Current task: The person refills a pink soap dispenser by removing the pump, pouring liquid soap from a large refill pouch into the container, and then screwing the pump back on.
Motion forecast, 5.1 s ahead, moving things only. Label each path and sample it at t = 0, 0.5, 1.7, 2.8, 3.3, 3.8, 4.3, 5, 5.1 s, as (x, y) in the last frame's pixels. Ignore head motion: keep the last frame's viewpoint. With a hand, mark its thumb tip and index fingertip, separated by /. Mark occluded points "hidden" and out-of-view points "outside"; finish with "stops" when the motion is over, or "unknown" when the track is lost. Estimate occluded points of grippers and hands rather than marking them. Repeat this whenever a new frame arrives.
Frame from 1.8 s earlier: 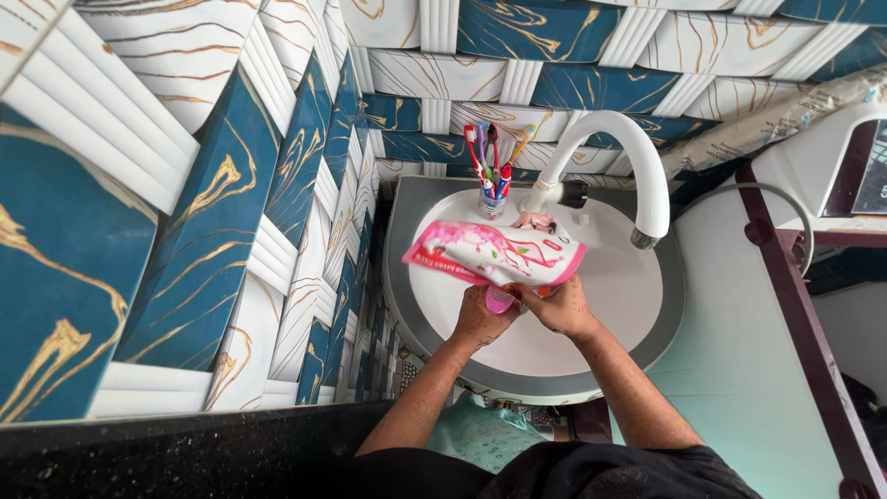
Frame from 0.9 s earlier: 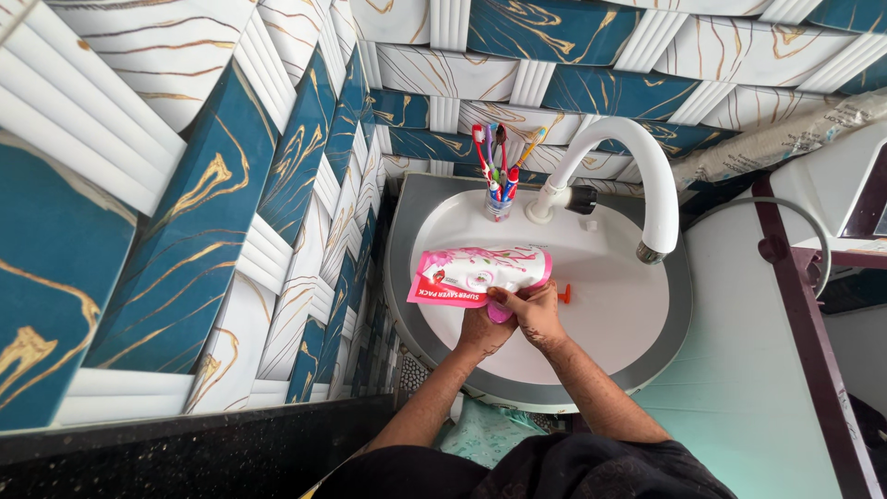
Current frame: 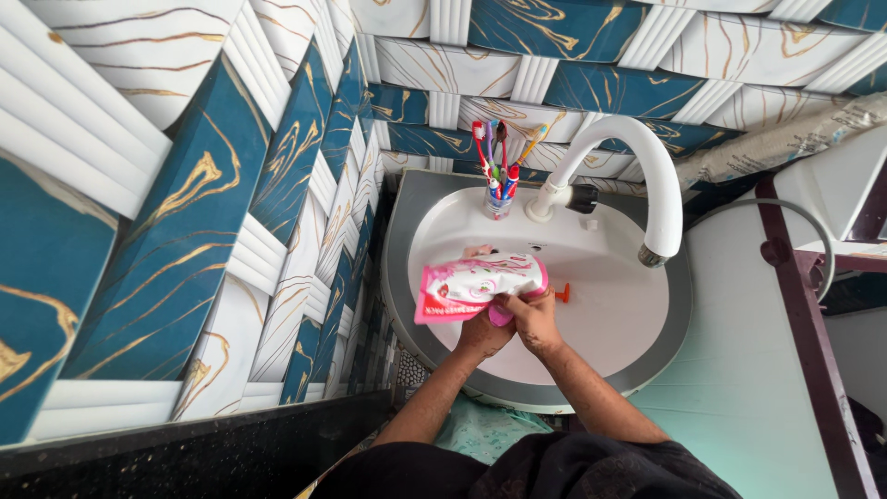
pink and white soap refill pouch: (481, 284) (502, 281) (564, 248) (540, 247) (600, 275) stops
pink soap dispenser bottle: (499, 315) (517, 336) (494, 278) (467, 267) (490, 288) (508, 300) (442, 259) (462, 262) (474, 266)
left hand: (525, 315)/(514, 280) (524, 328)/(517, 298) (492, 279)/(485, 265) (464, 264)/(459, 261) (503, 292)/(491, 281) (519, 303)/(510, 295) (456, 256)/(445, 242) (481, 264)/(475, 247) (490, 271)/(483, 253)
right hand: (506, 295)/(503, 276) (517, 302)/(511, 290) (575, 268)/(576, 262) (499, 266)/(500, 276) (501, 277)/(485, 266) (510, 289)/(503, 250) (459, 304)/(486, 276) (543, 263)/(520, 269) (530, 260)/(514, 258)

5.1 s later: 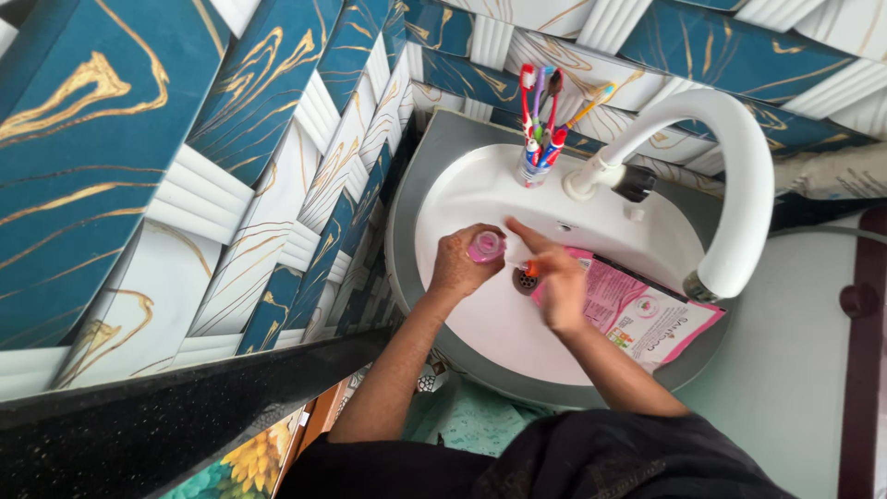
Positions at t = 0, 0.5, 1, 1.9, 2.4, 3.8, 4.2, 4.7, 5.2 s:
pink soap dispenser bottle: (485, 248) (504, 256) (501, 252) (511, 256) (434, 261) (478, 251) (518, 274) (522, 270) (518, 277)
left hand: (502, 258)/(499, 235) (526, 267)/(517, 247) (522, 266)/(520, 244) (528, 263)/(527, 237) (457, 258)/(450, 242) (499, 255)/(494, 237) (546, 277)/(534, 260) (551, 282)/(538, 256) (545, 274)/(542, 255)
right hand: (551, 258)/(532, 251) (529, 259)/(522, 211) (558, 283)/(526, 241) (528, 253)/(535, 201) (469, 260)/(517, 249) (578, 261)/(526, 262) (557, 317)/(531, 257) (556, 316)/(541, 266) (594, 252)/(585, 239)

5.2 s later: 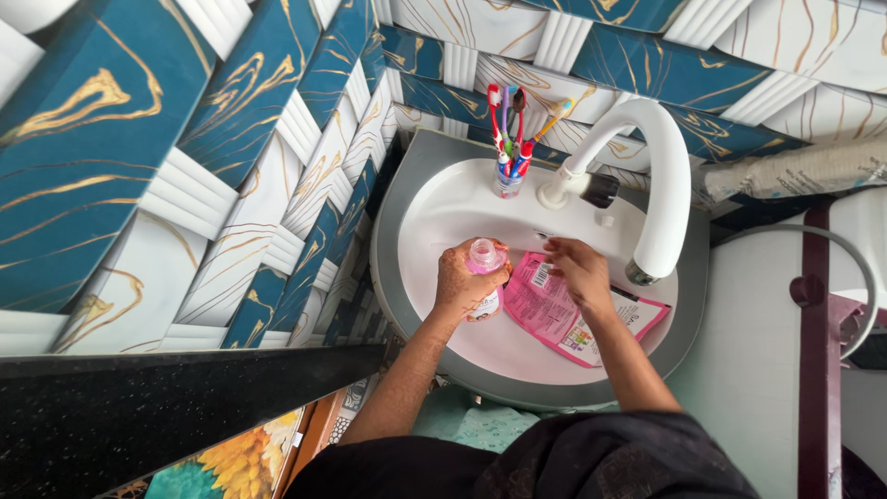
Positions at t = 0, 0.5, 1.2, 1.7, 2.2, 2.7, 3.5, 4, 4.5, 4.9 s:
pink soap dispenser bottle: (482, 274) (425, 278) (445, 278) (422, 276) (404, 278) (428, 272) (472, 276) (448, 271) (433, 285) (436, 283)
orange dispenser pump with tube: hidden hidden (483, 272) (487, 269) (477, 265) (477, 265) (477, 265) (477, 265) (464, 258) (264, 363)
left hand: (507, 271)/(504, 253) (450, 269)/(440, 252) (466, 270)/(459, 252) (440, 269)/(436, 250) (423, 268)/(414, 249) (450, 268)/(442, 250) (500, 279)/(490, 260) (468, 273)/(460, 256) (454, 281)/(446, 265) (459, 284)/(452, 266)
right hand: (558, 252)/(550, 240) (489, 273)/(491, 264) (529, 295)/(548, 253) (544, 336)/(550, 333) (447, 299)/(462, 279) (504, 326)/(481, 327) (494, 310)/(472, 264) (514, 268)/(513, 255) (477, 269)/(486, 263) (514, 291)/(514, 267)

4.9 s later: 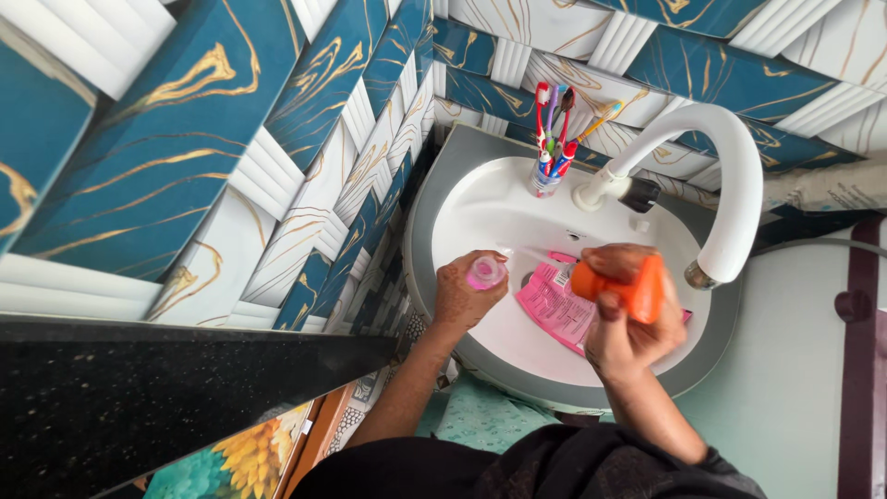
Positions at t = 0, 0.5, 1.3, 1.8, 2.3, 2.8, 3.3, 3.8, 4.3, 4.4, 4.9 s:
pink soap dispenser bottle: (485, 274) (489, 276) (500, 271) (507, 273) (516, 283) (531, 268) (542, 269) (534, 287) (539, 288) (542, 278) (557, 289)
orange dispenser pump with tube: (610, 284) (591, 306) (522, 240) (543, 238) (562, 237) (580, 240) (597, 247) (603, 247) (630, 244) (609, 239) (658, 245)
left hand: (508, 276)/(502, 259) (510, 280)/(504, 257) (531, 279)/(520, 254) (540, 282)/(536, 251) (548, 289)/(547, 260) (560, 275)/(549, 251) (565, 276)/(564, 241) (568, 285)/(569, 245) (576, 291)/(572, 264) (572, 275)/(570, 254) (586, 298)/(593, 265)
right hand: (597, 280)/(594, 258) (623, 269)/(615, 258) (510, 276)/(522, 226) (515, 273)/(532, 214) (532, 271)/(553, 213) (538, 258)/(547, 224) (544, 266)/(553, 241) (553, 262)/(552, 234) (564, 268)/(556, 235) (553, 257)/(554, 233) (581, 276)/(570, 246)

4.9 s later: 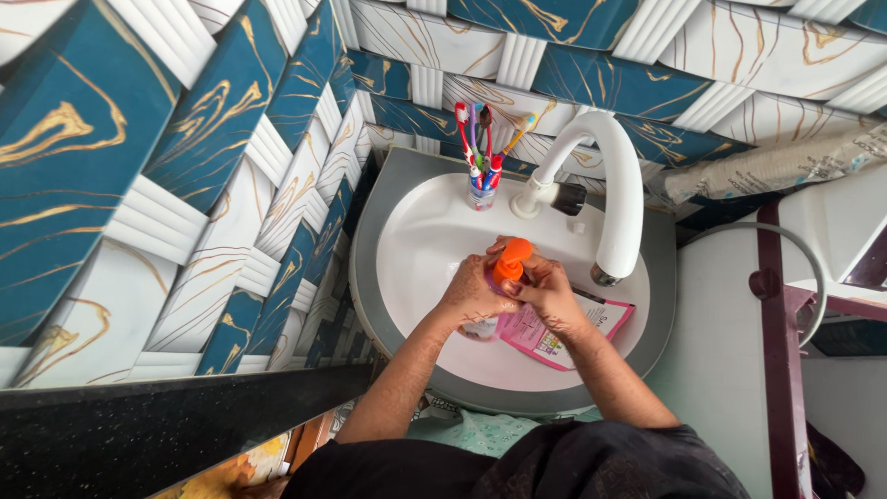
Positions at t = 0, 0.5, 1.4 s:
pink soap dispenser bottle: (488, 302) (510, 309) (530, 312)
left hand: (516, 307)/(519, 273) (531, 294)/(528, 266) (547, 288)/(543, 267)
right hand: (500, 288)/(490, 260) (576, 190)/(578, 198) (561, 187)/(556, 187)

